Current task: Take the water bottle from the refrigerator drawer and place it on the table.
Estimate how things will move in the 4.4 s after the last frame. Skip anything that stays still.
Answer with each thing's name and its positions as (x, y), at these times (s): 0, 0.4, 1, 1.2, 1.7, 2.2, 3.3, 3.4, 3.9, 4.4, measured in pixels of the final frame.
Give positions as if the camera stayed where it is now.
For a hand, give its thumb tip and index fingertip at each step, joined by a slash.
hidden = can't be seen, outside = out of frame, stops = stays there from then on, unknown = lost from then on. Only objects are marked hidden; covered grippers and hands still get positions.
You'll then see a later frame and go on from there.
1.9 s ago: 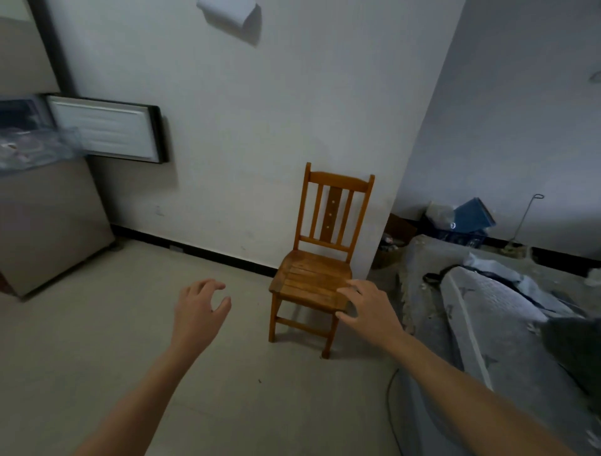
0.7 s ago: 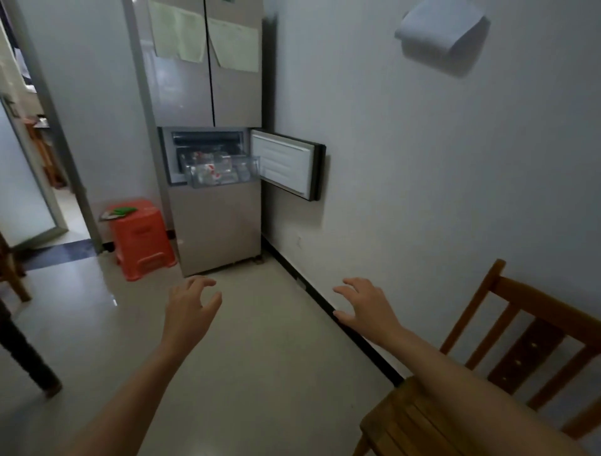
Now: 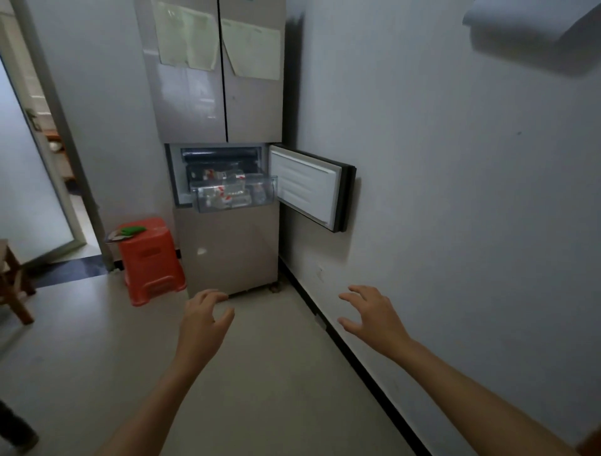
clear water bottle with red and white label: hidden hidden (246, 177) (246, 177) (246, 177) (246, 177) (245, 177) (246, 178) (248, 181) (232, 174)
left hand: (228, 310)/(225, 300) (244, 266)/(242, 258) (214, 216)/(212, 212) (217, 215)/(216, 212) (226, 194)/(225, 192) (218, 190)/(216, 187) (212, 179)/(210, 184) (212, 179)/(210, 184) (212, 178)/(211, 183) (216, 189)/(213, 189)
right hand: (340, 318)/(341, 292) (324, 260)/(322, 240) (278, 213)/(277, 206) (273, 214)/(273, 209) (267, 191)/(265, 183) (251, 182)/(247, 177) (236, 178)/(233, 172) (236, 180)/(233, 172) (237, 182)/(232, 171) (233, 180)/(231, 167)

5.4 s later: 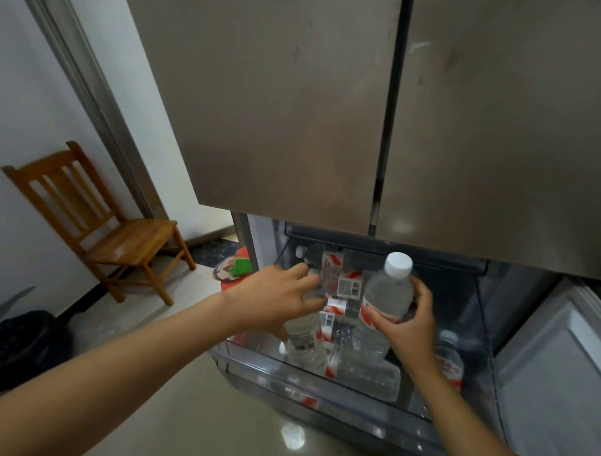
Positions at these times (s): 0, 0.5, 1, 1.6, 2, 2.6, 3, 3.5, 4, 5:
clear water bottle with red and white label: (383, 307) (363, 307) (356, 306) (199, 275) (113, 410) outside hidden hidden hidden hidden
yellowish clear water bottle with red and white label: (303, 329) (320, 340) (294, 317) (70, 325) outside hidden hidden hidden hidden hidden
left hand: (291, 338)/(333, 293) (334, 361)/(318, 313) (297, 311)/(280, 289) (84, 313)/(43, 300) outside unknown
right hand: (363, 312)/(399, 274) (343, 318)/(372, 277) (340, 314)/(364, 269) (192, 291)/(210, 205) (93, 417)/(96, 345) outside unknown

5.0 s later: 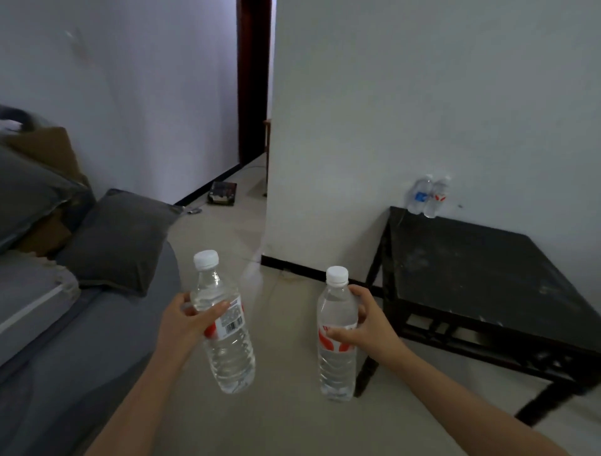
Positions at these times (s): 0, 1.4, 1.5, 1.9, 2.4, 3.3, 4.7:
clear water bottle with red and white label: (337, 335) (368, 210) (373, 212) (399, 220) (445, 220) (477, 219) (475, 205)
yellowish clear water bottle with red and white label: (223, 323) (317, 190) (321, 190) (353, 200) (407, 197) (456, 208) (456, 204)
left hand: (227, 303)/(212, 295) (322, 178)/(317, 172) (326, 178)/(321, 172) (360, 188)/(356, 183) (416, 188)/(412, 183) (461, 202)/(458, 195) (468, 191)/(467, 192)
right hand: (326, 334)/(341, 292) (359, 198)/(374, 183) (363, 199)/(378, 186) (390, 206)/(405, 194) (437, 205)/(456, 197) (469, 204)/(485, 202) (479, 188)/(483, 188)

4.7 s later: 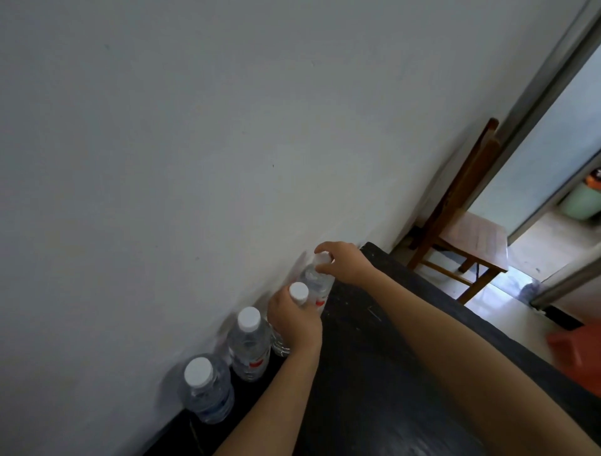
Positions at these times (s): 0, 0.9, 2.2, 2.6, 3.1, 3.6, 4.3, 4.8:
left hand: (303, 290)/(299, 290) (321, 341)/(316, 315) outside unknown
right hand: (316, 264)/(314, 248) (386, 347)/(385, 305) unknown

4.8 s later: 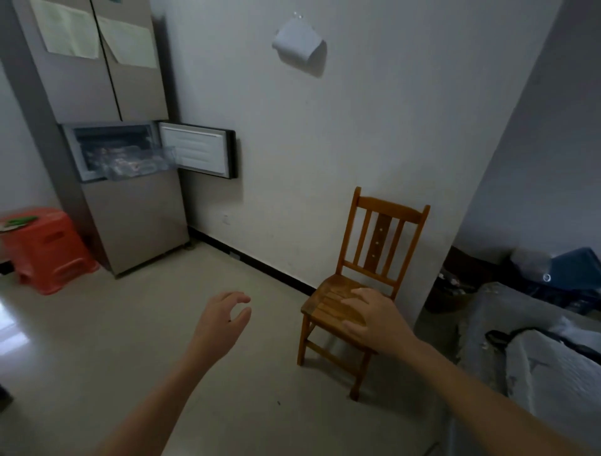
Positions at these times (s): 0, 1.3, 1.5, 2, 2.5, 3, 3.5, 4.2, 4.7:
left hand: (246, 304)/(247, 295) (242, 201)/(239, 198) (233, 191)/(230, 188) (186, 175)/(184, 173) (179, 165)/(178, 163) (169, 155)/(167, 155) (133, 150)/(132, 149) (130, 155)/(129, 153) (130, 149)/(130, 153)
right hand: (343, 328)/(340, 304) (293, 208)/(289, 202) (281, 193)/(276, 187) (233, 176)/(229, 170) (223, 165)/(221, 161) (207, 156)/(204, 152) (175, 152)/(170, 145) (163, 148)/(161, 145) (151, 148)/(146, 145)

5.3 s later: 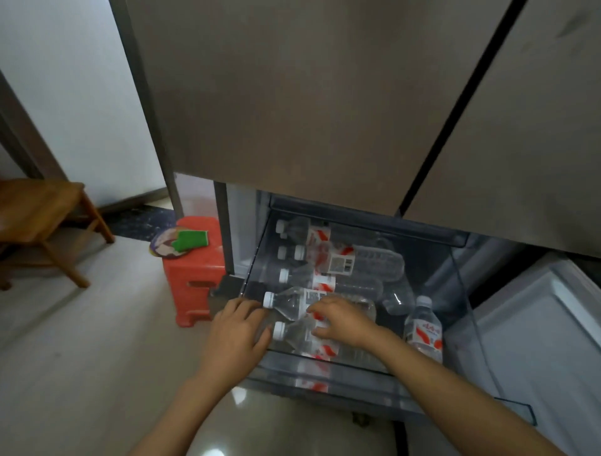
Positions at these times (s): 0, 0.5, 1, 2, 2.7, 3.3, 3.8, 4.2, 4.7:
clear water bottle with red and white label: (329, 340) (328, 348) (381, 316) (395, 328) (398, 328) (311, 241) (153, 409) outside hidden
clear water bottle with red and white label: hidden hidden (306, 355) (303, 317) (300, 318) (140, 288) outside hidden hidden
left hand: (270, 326)/(267, 322) (260, 323)/(277, 316) (274, 348)/(276, 342) (316, 296)/(305, 281) (315, 316)/(297, 278) (152, 256)/(42, 179) outside unknown
right hand: (313, 328)/(306, 310) (283, 339)/(274, 325) (363, 288)/(357, 263) (382, 301)/(393, 273) (378, 325)/(404, 276) (303, 249)/(336, 134) (122, 441)/(54, 342) outside unknown

